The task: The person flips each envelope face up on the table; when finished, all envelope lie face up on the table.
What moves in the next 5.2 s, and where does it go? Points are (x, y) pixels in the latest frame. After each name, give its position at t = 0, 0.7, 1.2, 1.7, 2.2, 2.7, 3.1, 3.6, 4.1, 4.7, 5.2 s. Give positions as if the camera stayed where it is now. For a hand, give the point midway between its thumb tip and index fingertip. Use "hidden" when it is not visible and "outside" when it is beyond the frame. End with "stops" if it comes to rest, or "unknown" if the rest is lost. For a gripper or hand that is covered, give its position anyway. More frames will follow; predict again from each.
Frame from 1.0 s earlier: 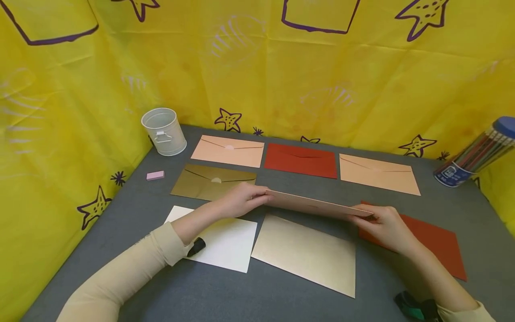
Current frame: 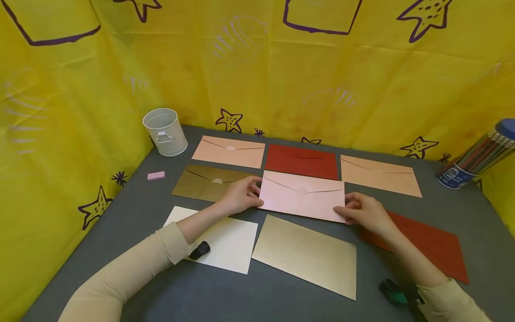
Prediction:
left hand: (259, 192) (261, 198) (262, 199) (262, 200) (266, 204) (296, 230) (352, 233) (377, 232) (376, 232) (372, 231) (371, 231)
right hand: (337, 205) (335, 204) (336, 205) (335, 204) (343, 205) (380, 224) (417, 238) (440, 252) (441, 252) stops

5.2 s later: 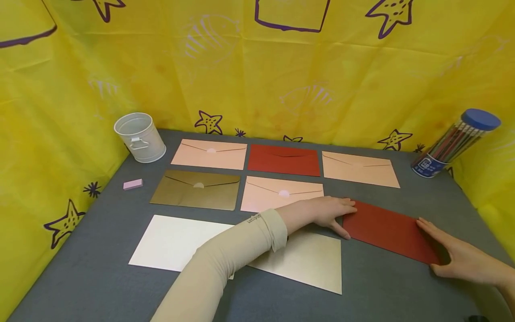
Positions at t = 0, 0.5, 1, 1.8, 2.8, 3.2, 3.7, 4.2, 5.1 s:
red envelope: (391, 231) (390, 231) (397, 227) (401, 209) (375, 210) (374, 210) stops
left hand: (353, 225) (353, 226) (359, 225) (349, 205) (332, 198) (333, 198) (333, 199) (333, 204) (247, 232)
right hand: (420, 244) (423, 244) (427, 240) (428, 223) (414, 213) (413, 215) (412, 214) (399, 210) (303, 215)

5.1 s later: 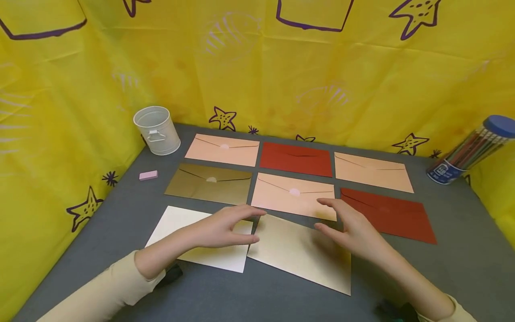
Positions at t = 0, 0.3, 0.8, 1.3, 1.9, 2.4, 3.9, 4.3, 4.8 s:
white envelope: (204, 237) (204, 237) (204, 237) (204, 237) (200, 238) (193, 227) (186, 229) stops
left hand: (259, 228) (221, 235) (174, 238) (170, 236) (168, 240) (156, 224) (151, 208) stops
right hand: (315, 215) (278, 227) (241, 245) (233, 253) (232, 256) (229, 240) (225, 220) stops

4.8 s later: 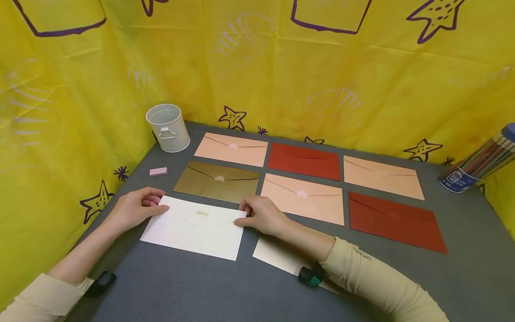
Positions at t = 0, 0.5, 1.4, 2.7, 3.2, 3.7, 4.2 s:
gold envelope: (306, 255) (306, 255) (306, 255) (306, 255) (306, 255) (312, 256) (321, 254)
left hand: (161, 202) (160, 203) (222, 218) (270, 246) stops
right hand: (234, 220) (234, 220) (275, 217) (335, 272) (334, 272) (335, 274) (338, 267)

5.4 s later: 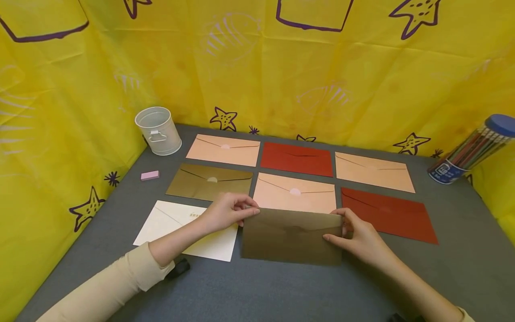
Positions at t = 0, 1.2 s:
right hand: (326, 229) (325, 241)

